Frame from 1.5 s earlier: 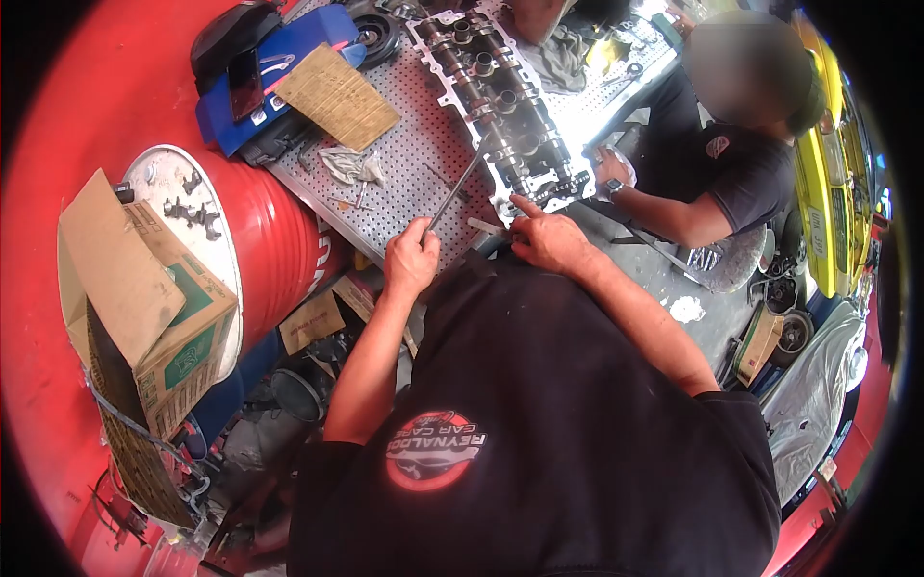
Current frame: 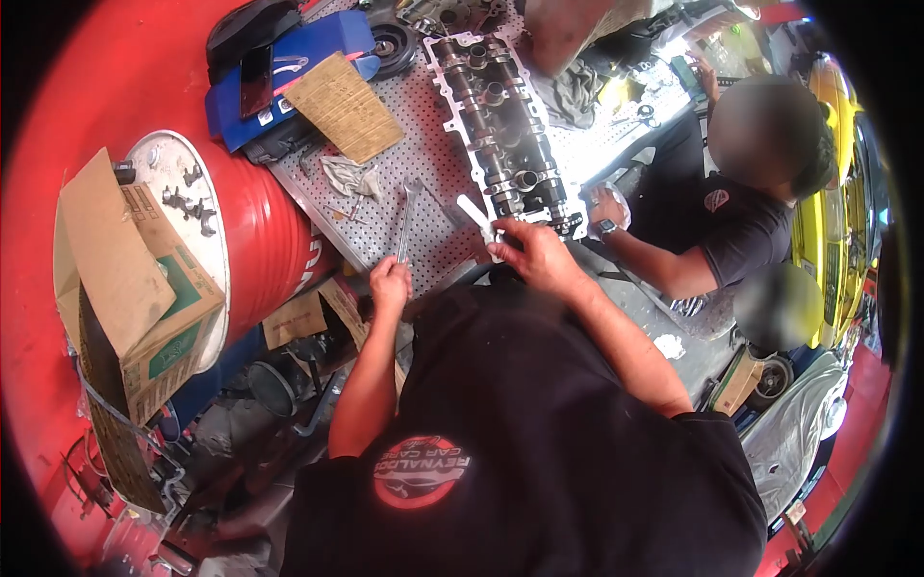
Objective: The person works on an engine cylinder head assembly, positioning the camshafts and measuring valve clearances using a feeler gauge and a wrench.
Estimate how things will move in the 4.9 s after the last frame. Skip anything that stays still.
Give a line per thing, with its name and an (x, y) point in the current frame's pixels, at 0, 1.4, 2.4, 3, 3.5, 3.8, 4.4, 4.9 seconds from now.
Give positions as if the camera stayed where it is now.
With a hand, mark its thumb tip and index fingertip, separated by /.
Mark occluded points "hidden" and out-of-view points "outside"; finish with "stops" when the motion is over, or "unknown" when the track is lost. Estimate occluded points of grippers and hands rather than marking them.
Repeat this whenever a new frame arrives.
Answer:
steel combination wrench: (403, 225) (418, 215) stops
metal feeler gauge: (484, 224) (520, 107) (511, 114) (505, 122) (498, 127) stops
left hand: (402, 263)/(408, 261) (441, 306)/(419, 300) (408, 321)/(386, 317) (446, 347)/(427, 347) (436, 352)/(416, 353) (436, 349)/(418, 348) (439, 345)/(421, 347) (432, 338)/(415, 338)
right hand: (493, 247)/(497, 229) (533, 111)/(539, 111) (526, 119)/(524, 118) (515, 121)/(521, 119) (514, 121)/(507, 126) (520, 123)/(510, 124) (517, 121)/(502, 122) (520, 119)/(500, 126)

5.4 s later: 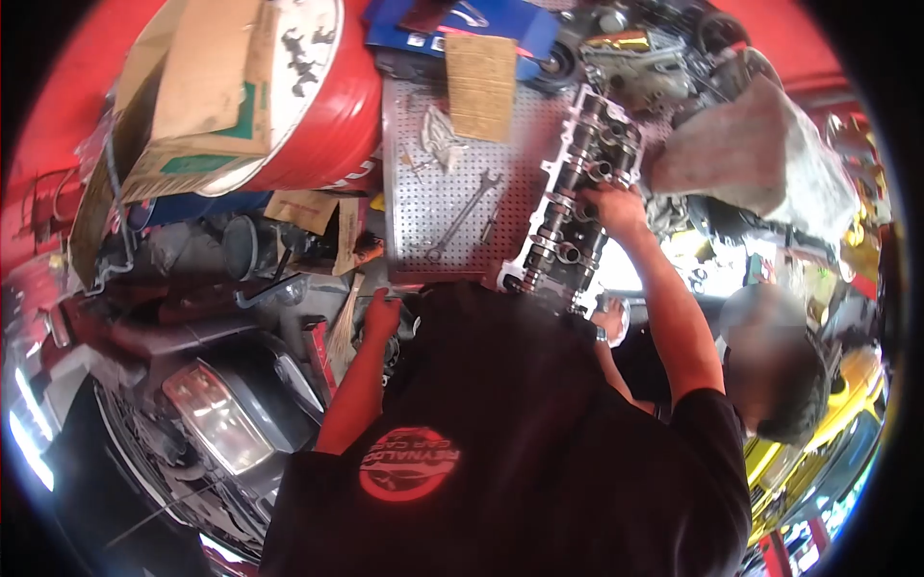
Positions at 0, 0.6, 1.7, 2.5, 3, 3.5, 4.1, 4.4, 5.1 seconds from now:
metal feeler gauge: (580, 195) (577, 197) (598, 196) (595, 195) (530, 236) (510, 331) (541, 284) (637, 232) (604, 198)
left hand: (399, 300)/(385, 288) (404, 302)/(390, 290) (396, 308)/(384, 299) (393, 304)/(380, 294) (474, 246)/(478, 222) (483, 282)/(485, 279) (488, 259)/(491, 257) (451, 246)/(450, 236) (452, 255)/(448, 246)
right hand: (602, 206)/(584, 196) (604, 208)/(584, 197) (621, 207)/(607, 197) (615, 202)/(607, 198) (549, 255)/(553, 231) (530, 321)/(504, 312) (568, 289)/(573, 277) (638, 229)/(641, 225) (607, 192)/(629, 191)

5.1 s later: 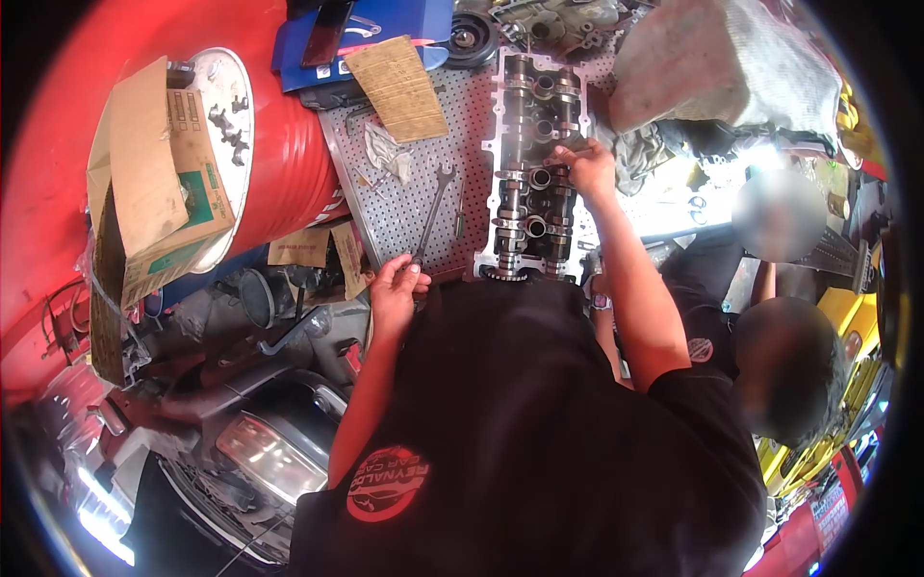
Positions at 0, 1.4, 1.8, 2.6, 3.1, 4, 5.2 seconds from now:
metal feeler gauge: (557, 157) (576, 157) (577, 152) (553, 159) (560, 157) (568, 158) (558, 159)
left hand: (414, 266)/(411, 257) (397, 272)/(393, 263) (394, 279)/(391, 270) (399, 274)/(395, 266) (390, 285)/(386, 277) (389, 284)/(386, 277) (393, 290)/(390, 283)
right hand: (556, 150)/(584, 140) (589, 148)/(603, 143) (591, 142)/(599, 141) (566, 153)/(577, 149) (576, 148)/(586, 146) (580, 149)/(587, 151) (561, 152)/(578, 151)

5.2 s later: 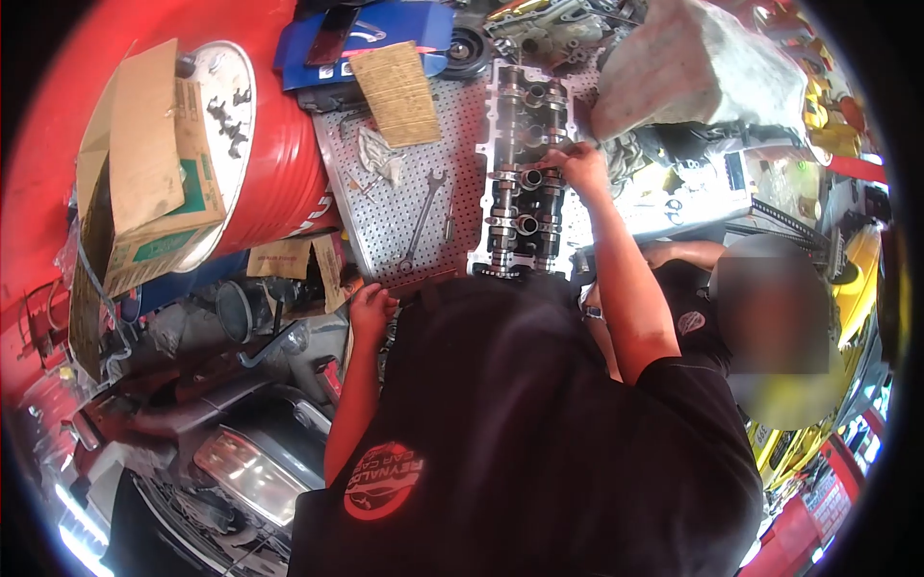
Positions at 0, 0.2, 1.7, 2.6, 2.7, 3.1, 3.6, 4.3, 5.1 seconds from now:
metal feeler gauge: (547, 162) (547, 162) (558, 156) (568, 163) (564, 163) (553, 161) (544, 161) (552, 160) (561, 163)
left hand: (385, 291)/(380, 285) (382, 290)/(378, 284) (373, 293)/(369, 286) (380, 298)/(377, 293) (379, 301)/(376, 297) (383, 301)/(379, 296) (382, 304)/(379, 300) (377, 313)/(375, 311) (380, 318)/(374, 313)
right hand: (550, 154)/(565, 155) (546, 156)/(567, 153) (555, 153)/(580, 146) (567, 152)/(588, 144) (560, 150)/(579, 144) (554, 150)/(575, 142) (545, 157)/(570, 145) (559, 152)/(570, 144) (564, 156)/(579, 150)

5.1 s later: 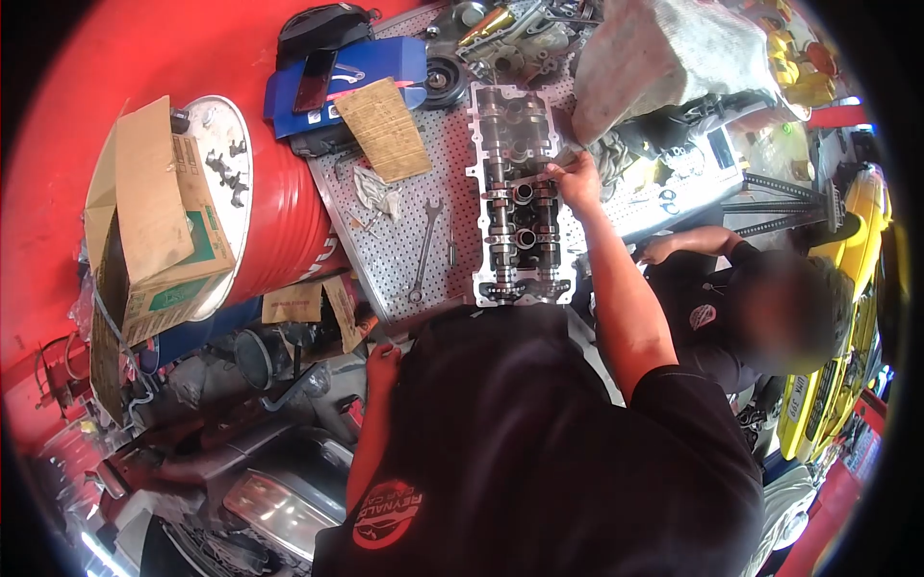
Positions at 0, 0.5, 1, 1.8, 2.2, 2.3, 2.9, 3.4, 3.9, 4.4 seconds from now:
metal feeler gauge: (549, 173) (546, 174) (539, 176) (544, 177) (548, 177) (550, 176) (567, 174) (554, 170) (551, 175) (538, 174)
left hand: (396, 349)/(389, 345) (345, 374)/(343, 374) (344, 372)/(340, 370) (361, 246)/(356, 262) stops
right hand: (551, 166)/(564, 157) (549, 165)/(567, 151) (539, 166)/(555, 152) (539, 169)/(560, 154) (545, 168)/(564, 155) (547, 168)/(565, 154) (571, 164)/(585, 155) (556, 157)/(572, 148) (554, 160)/(567, 150) (536, 165)/(549, 150)

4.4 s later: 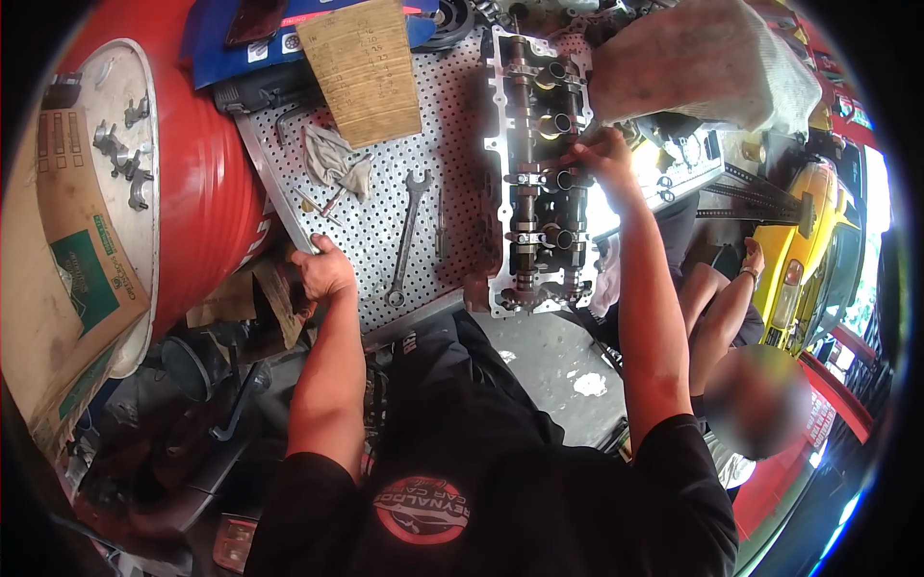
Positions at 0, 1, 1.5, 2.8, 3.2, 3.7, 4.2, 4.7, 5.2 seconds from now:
steel combination wrench: (406, 237) (406, 237) (406, 237) (406, 237) (406, 237) (406, 237) (406, 237) (431, 254) (477, 331)
metal feeler gauge: (572, 157) (595, 210) (588, 208) (584, 215) (586, 211) (604, 225) (609, 291) (533, 344) (481, 349)
left hand: (316, 234)/(302, 258) (316, 234)/(302, 259) (316, 233)/(304, 260) (315, 233)/(300, 257) (312, 234)/(301, 256) (332, 271)/(293, 251) (401, 297)/(390, 284) (394, 339)/(387, 334) (426, 383)/(423, 380)
right hand: (575, 147)/(586, 130) (601, 208)/(621, 202) (590, 205)/(608, 201) (589, 210)/(607, 209) (588, 207)/(602, 208) (617, 219)/(624, 218) (597, 291)/(610, 280) (512, 353)/(536, 331) (476, 359)/(483, 333)

